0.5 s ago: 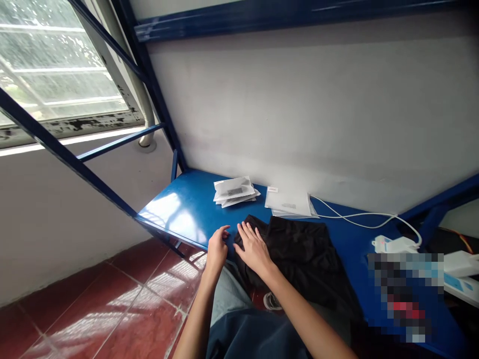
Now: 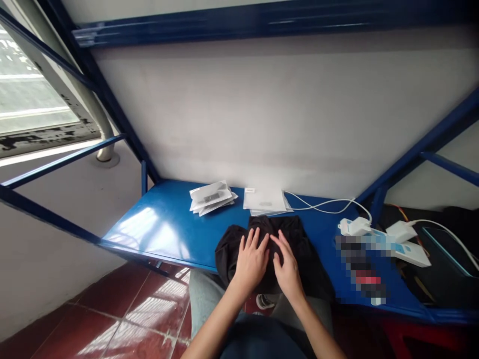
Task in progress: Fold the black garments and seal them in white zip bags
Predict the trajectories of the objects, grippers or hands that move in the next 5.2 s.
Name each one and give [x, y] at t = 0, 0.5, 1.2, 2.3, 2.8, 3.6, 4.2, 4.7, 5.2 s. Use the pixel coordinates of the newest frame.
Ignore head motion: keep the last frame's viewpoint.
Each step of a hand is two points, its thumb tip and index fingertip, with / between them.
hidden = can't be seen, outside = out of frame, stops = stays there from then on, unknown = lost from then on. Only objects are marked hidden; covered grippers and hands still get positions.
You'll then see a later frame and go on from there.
black garment: [271, 257] [245, 251] [282, 241] [296, 235] [299, 244] [275, 267] [276, 265] [268, 258] [258, 243]
white zip bag: [264, 199] [264, 199] [264, 199] [252, 237] [251, 235] [254, 234] [250, 241] [256, 232] [252, 231]
left hand: [265, 251]/[268, 235] [224, 245]/[226, 231] [273, 228]/[277, 224] [258, 261]/[256, 253] [254, 252]/[253, 255] [256, 248]/[256, 251] [265, 258]/[264, 262] [254, 261]/[253, 264] [253, 260]/[253, 263]
right hand: [279, 252]/[273, 233] [245, 245]/[247, 225] [293, 224]/[287, 219] [297, 241]/[292, 218] [303, 249]/[297, 233] [278, 261]/[269, 248] [272, 243]/[268, 239] [267, 249]/[269, 231] [261, 232]/[267, 220]

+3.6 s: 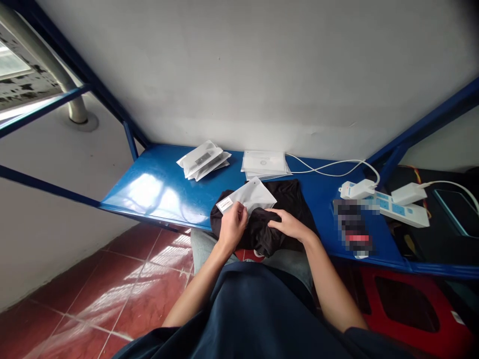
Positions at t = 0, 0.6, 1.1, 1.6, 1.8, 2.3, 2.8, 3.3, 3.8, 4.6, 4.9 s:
black garment: [265, 227] [266, 225] [258, 220] [250, 206] [249, 200] hidden hidden hidden hidden hidden hidden
white zip bag: [247, 197] [242, 204] [249, 195] [246, 195] [247, 195] [260, 205] [261, 208] [258, 211] [257, 208] [247, 189] [199, 150]
left hand: [247, 210]/[248, 213] [255, 219]/[254, 223] [245, 222]/[244, 225] [244, 221]/[243, 224] [249, 221]/[247, 223] [240, 230]/[244, 226] [242, 233]/[242, 237] [222, 223]/[230, 225] [256, 215]/[255, 197] [222, 191]/[220, 177] [186, 156]/[178, 148]
right hand: [268, 222]/[260, 210] [263, 206]/[260, 203] [257, 211]/[262, 194] [253, 196]/[260, 184] [253, 193]/[260, 181] [273, 219]/[280, 216] [260, 232]/[253, 231] [290, 224]/[286, 221] [257, 212]/[255, 196] [250, 178]/[251, 169] [193, 141]/[198, 137]

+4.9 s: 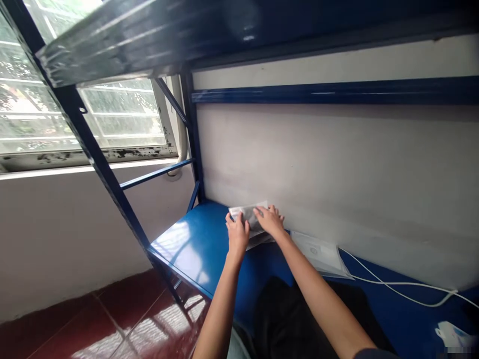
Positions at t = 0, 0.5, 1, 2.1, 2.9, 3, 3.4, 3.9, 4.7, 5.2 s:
black garment: [299, 317] [299, 317] [337, 337] outside outside outside [352, 356] [337, 347] [370, 354] [324, 331]
left hand: [247, 223]/[241, 213] [250, 238]/[244, 227] [299, 282]/[298, 269] [300, 320]/[306, 318] [286, 349]/[309, 344] [288, 346]/[307, 340] [289, 306]/[283, 304] [281, 300]/[275, 283] [348, 340]/[351, 313] [304, 298]/[294, 276]
right hand: [256, 211]/[258, 208] [267, 229]/[268, 218] [375, 321]/[376, 303] outside/[388, 353] outside outside outside [336, 337]/[325, 310] outside/[373, 354] [310, 331]/[320, 301]

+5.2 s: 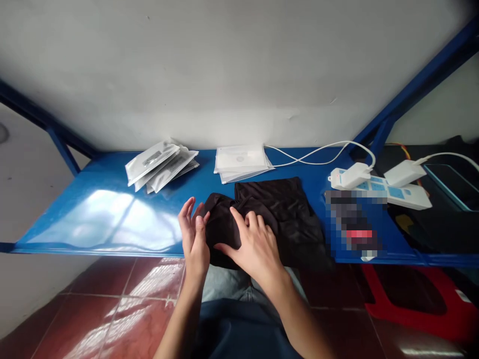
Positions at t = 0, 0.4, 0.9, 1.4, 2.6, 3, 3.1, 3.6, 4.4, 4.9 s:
black garment: [228, 233] [262, 228] [292, 232] [285, 222] [297, 221] [307, 214] [299, 216] [276, 232] [272, 235] [265, 233]
white zip bag: [241, 158] [241, 158] [241, 158] [242, 159] [238, 210] [239, 212] [238, 211] [237, 213] [241, 210] [237, 210]
left hand: [201, 217]/[193, 199] [251, 223]/[250, 198] [280, 231]/[283, 209] [232, 169]/[232, 170] [249, 225]/[252, 226] [252, 227]/[256, 225] [252, 229]/[257, 229] [250, 236]/[247, 237] [246, 243]/[250, 250] [246, 240]/[250, 246]
right hand: [223, 237]/[233, 207] [276, 217]/[265, 204] [305, 226]/[296, 218] [285, 226]/[285, 213] [290, 221]/[285, 192] [304, 219]/[299, 197] [297, 217]/[295, 188] [275, 225]/[267, 212] [267, 229]/[258, 208] [262, 239]/[260, 202]

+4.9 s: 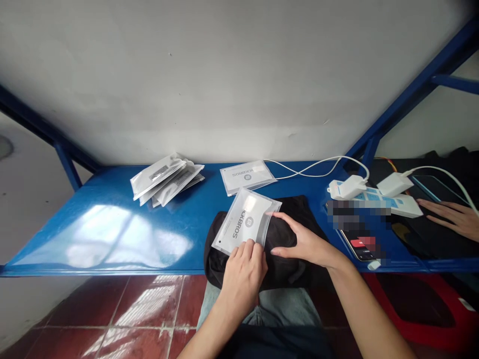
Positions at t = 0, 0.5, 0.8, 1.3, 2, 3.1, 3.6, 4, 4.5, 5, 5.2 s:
black garment: [277, 245] [280, 246] [277, 236] [273, 227] [277, 226] hidden hidden hidden hidden hidden hidden
white zip bag: [246, 222] [250, 220] [248, 222] [255, 216] [262, 219] [269, 220] [261, 227] [263, 231] [259, 230] stops
left hand: [257, 253]/[261, 259] [258, 248]/[263, 250] [263, 249]/[268, 251] [261, 250]/[266, 254] [259, 253]/[268, 256] [251, 258]/[258, 254] [223, 252]/[230, 252] [246, 234]/[254, 216] [262, 235]/[263, 214] [237, 228]/[240, 211] [239, 226]/[237, 206]
right hand: [275, 251]/[268, 214] [275, 239]/[269, 217] [276, 226]/[271, 206] [274, 223]/[271, 204] [285, 223]/[288, 204] [258, 260]/[258, 258] [305, 243]/[298, 245] [278, 232]/[274, 208] [269, 232]/[264, 210] [284, 223]/[283, 207] [279, 220]/[280, 201]

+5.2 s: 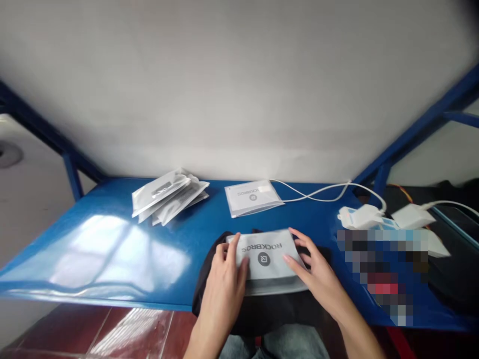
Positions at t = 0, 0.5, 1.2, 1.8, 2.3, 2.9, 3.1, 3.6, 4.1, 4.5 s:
black garment: [266, 307] [266, 307] [266, 307] [270, 275] [268, 259] [263, 277] [264, 270] [261, 263] [262, 258] [277, 256]
white zip bag: [265, 261] [204, 210] [172, 182] stops
left hand: [245, 258]/[243, 234] [177, 227]/[171, 203] [213, 226]/[211, 205] [249, 231]/[242, 222] [241, 222]/[240, 213] [204, 311]/[227, 298] [203, 287]/[216, 284] [213, 263]/[206, 249] [189, 275]/[195, 253] [254, 266]/[259, 245]
right hand: [289, 253]/[290, 230] [221, 196]/[220, 178] [242, 206]/[238, 192] [306, 237]/[311, 229] [307, 228]/[307, 224] [346, 320]/[317, 306] [345, 301]/[326, 290] [279, 267]/[279, 240] [222, 280]/[215, 255] [264, 309]/[264, 273]

